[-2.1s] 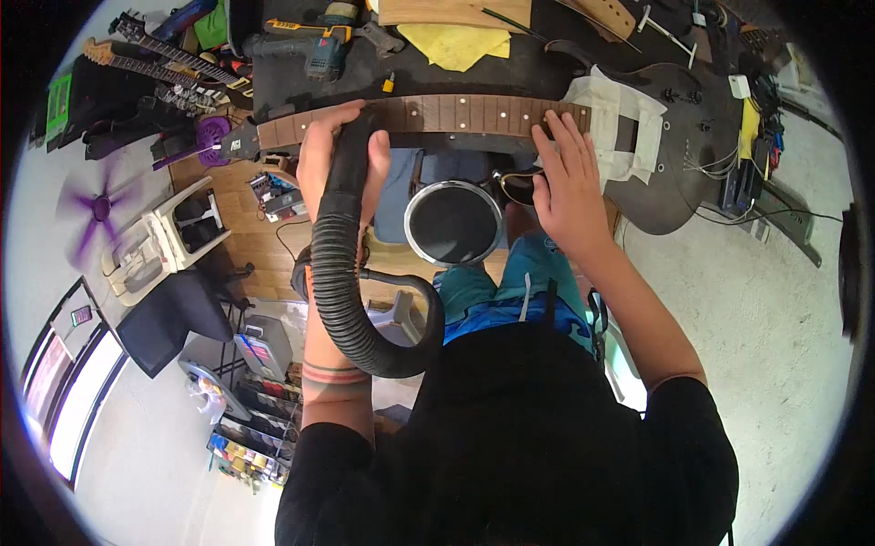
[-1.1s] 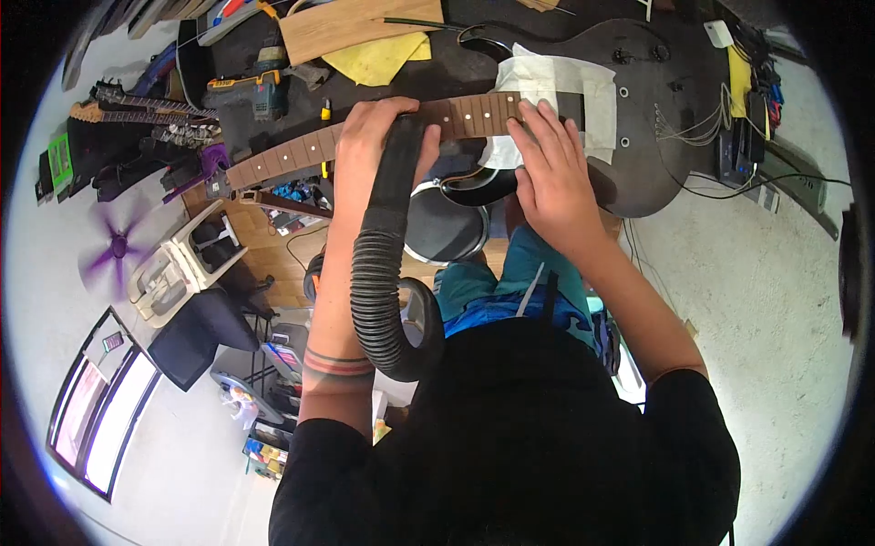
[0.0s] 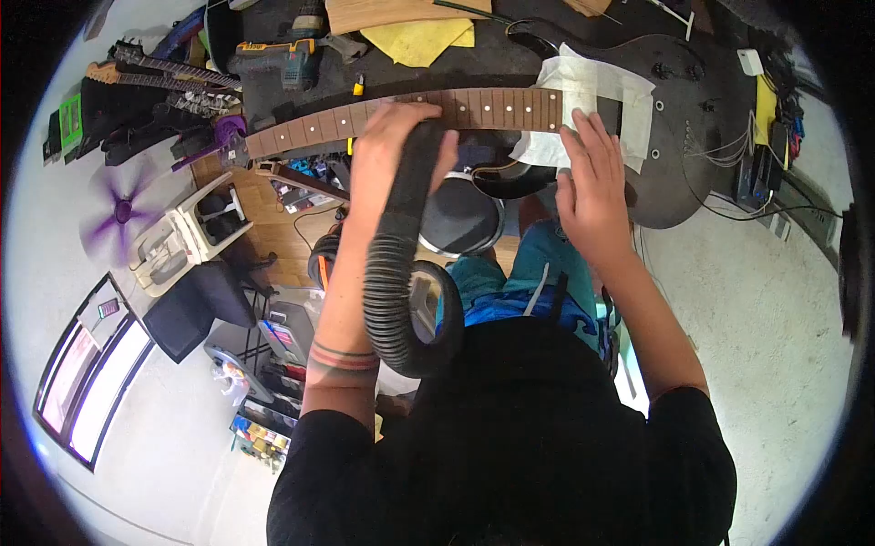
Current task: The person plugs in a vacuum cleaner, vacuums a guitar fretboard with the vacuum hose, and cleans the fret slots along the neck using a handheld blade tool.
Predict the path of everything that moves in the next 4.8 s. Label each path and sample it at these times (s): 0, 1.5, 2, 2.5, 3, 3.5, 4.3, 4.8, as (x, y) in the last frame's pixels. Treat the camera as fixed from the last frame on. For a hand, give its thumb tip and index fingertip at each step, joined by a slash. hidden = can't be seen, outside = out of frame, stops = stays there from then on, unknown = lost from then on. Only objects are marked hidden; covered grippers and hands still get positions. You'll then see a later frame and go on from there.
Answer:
black ribbed vacuum hose: (388, 307) (473, 273) (288, 284) (308, 286) (378, 317) (344, 346) (482, 383) (454, 370)
left hand: (448, 136)/(439, 112) (380, 136)/(361, 119) (246, 147)/(243, 145) (261, 148)/(255, 145) (349, 171)/(335, 152) (381, 170)/(363, 144) (424, 301)/(411, 272) (361, 306)/(371, 307)
right hand: (572, 175)/(566, 130) (521, 183)/(512, 131) (516, 186)/(509, 135) (525, 190)/(516, 138) (520, 194)/(509, 143) (480, 187)/(454, 144) (409, 244)/(412, 249) (357, 365)/(340, 372)

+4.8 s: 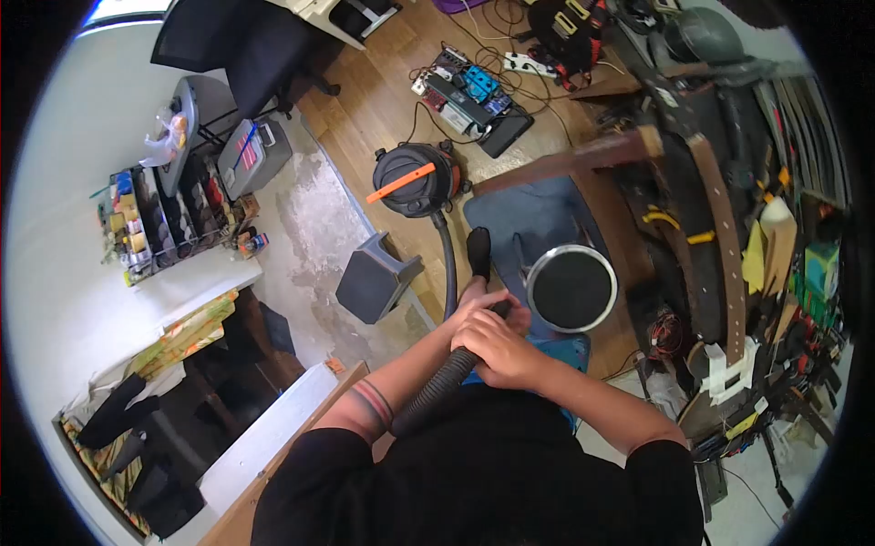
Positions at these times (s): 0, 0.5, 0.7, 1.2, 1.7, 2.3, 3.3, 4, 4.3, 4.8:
black ribbed vacuum hose: (437, 389) (404, 358) (401, 357) (355, 245) (361, 144) (490, 230) stops
yellow and black blade tool: (752, 227) (752, 227) (752, 227) (752, 227) (752, 227) (752, 227) (752, 227) (752, 227) (701, 245) (648, 290)
round black stool with chrome rim: (570, 288) (570, 288) (570, 288) (570, 288) (570, 288) (570, 288) (586, 269) hidden hidden hidden
left hand: (507, 291)/(514, 304) (412, 225)/(411, 207) (416, 222)/(415, 209) (318, 234)/(331, 231) (338, 154)/(329, 147) (590, 320)/(603, 315) (645, 268)/(640, 261) (707, 267)/(709, 251) (693, 252)/(693, 246) (624, 281)/(619, 275)
right hand: (479, 357)/(457, 348) (410, 285)/(393, 279) (405, 278)/(391, 272) (395, 153)/(382, 140) (523, 392)/(526, 393) (489, 467)/(491, 462) (618, 300)/(620, 282) (619, 283)/(611, 276) (626, 265)/(623, 257) (655, 303)/(653, 287)

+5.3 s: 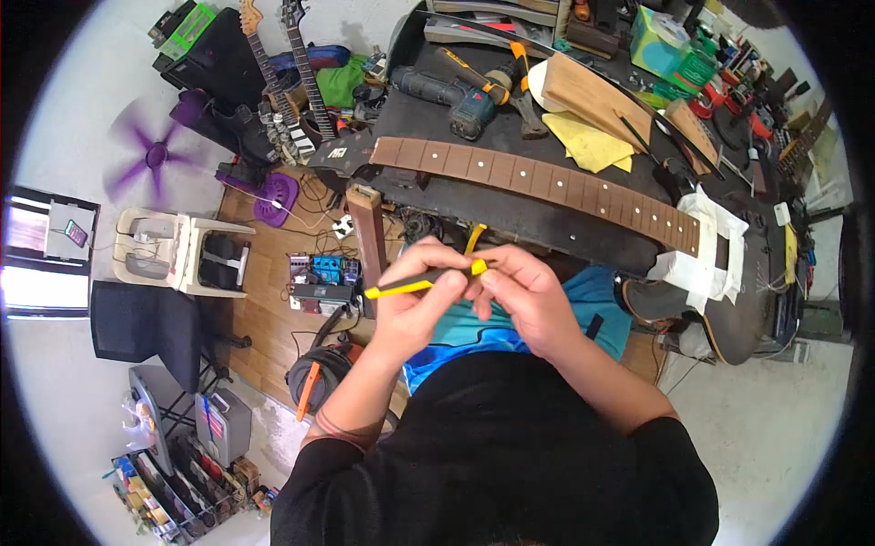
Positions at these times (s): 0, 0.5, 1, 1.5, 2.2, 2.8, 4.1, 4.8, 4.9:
yellow and black blade tool: (424, 281) (346, 180) (348, 194) (355, 197) (348, 206) (387, 114) (423, 118) stops
left hand: (454, 277)/(453, 262) (390, 142)/(374, 143) (395, 146)/(378, 144) (399, 147)/(385, 142) (395, 161)/(382, 153) (418, 121)/(410, 114) (414, 103)/(405, 121) stops
right hand: (486, 275)/(470, 267) (534, 224)/(529, 215) (534, 229)/(529, 218) (537, 235)/(530, 223) (536, 231)/(530, 220) (538, 230)/(532, 223) stops

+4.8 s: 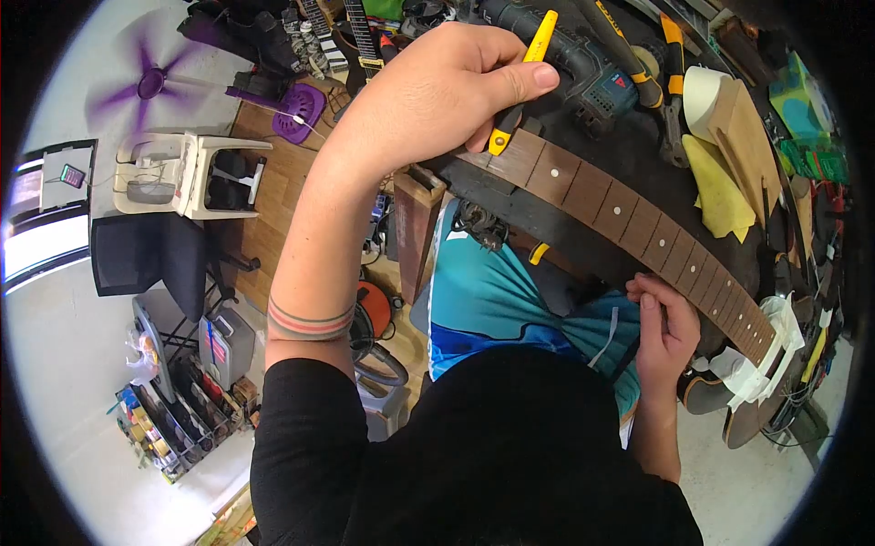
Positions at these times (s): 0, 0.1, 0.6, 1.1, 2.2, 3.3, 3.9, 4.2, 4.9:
yellow and black blade tool: (524, 82) (524, 82) (525, 48) (550, 347) (505, 201) (500, 212) (501, 216) (504, 210) (494, 228)
left hand: (559, 81)/(520, 104) (560, 78)/(519, 105) (549, 56)/(542, 42) (586, 364)/(591, 337) (545, 170)/(514, 156) (538, 179)/(510, 166) (542, 185)/(513, 172) (546, 177)/(514, 165) (531, 198)/(511, 188)
right hand: (647, 296)/(638, 280) (646, 296)/(638, 280) (644, 297)/(638, 281) (613, 353)/(618, 344) (642, 310)/(639, 317) stops

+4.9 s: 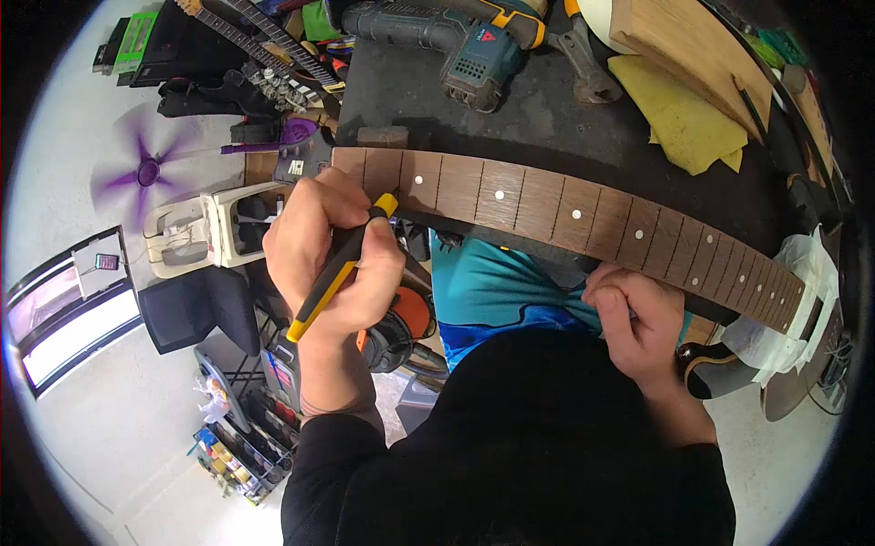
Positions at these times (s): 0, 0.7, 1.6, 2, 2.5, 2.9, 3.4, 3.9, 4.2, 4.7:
yellow and black blade tool: (342, 266) (356, 107) (377, 113) (379, 110) (376, 108) (371, 109) (380, 109) (378, 104) (307, 92) (334, 210)
left hand: (381, 222)/(349, 225) (384, 125)/(389, 105) (402, 114)/(401, 128) (407, 105)/(398, 131) (404, 99)/(400, 124) (392, 121)/(397, 112) (406, 120)/(401, 130) (401, 84)/(397, 128) (284, 71)/(329, 60) (397, 187)/(363, 160)

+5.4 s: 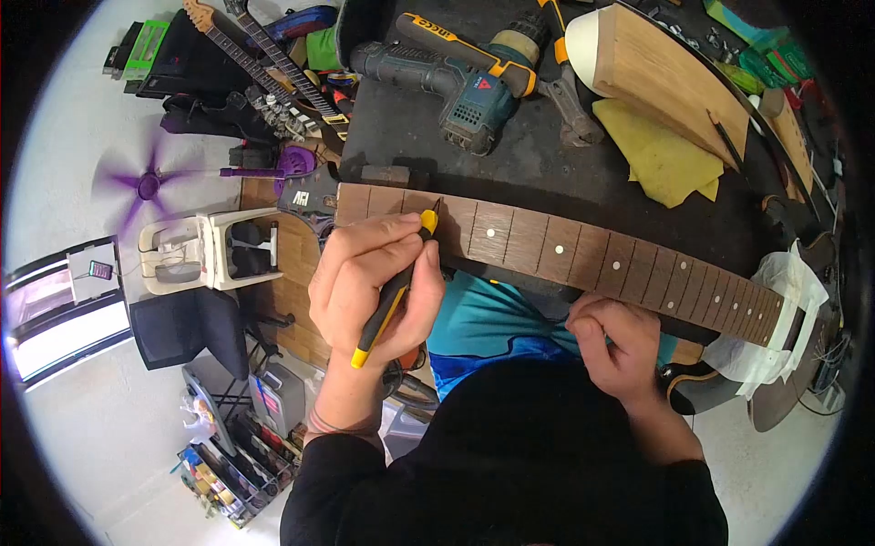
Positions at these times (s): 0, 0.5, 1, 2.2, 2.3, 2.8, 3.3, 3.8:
yellow and black blade tool: (394, 288) (396, 285) (403, 285) (415, 158) (419, 157) (426, 160) (427, 162) (421, 169)
left hand: (432, 240)/(410, 241) (431, 239)/(410, 240) (431, 236)/(422, 238) (448, 173)/(451, 157) (454, 172)/(450, 145) (457, 152)/(442, 169) (462, 147)/(448, 170) (459, 145)/(443, 167)

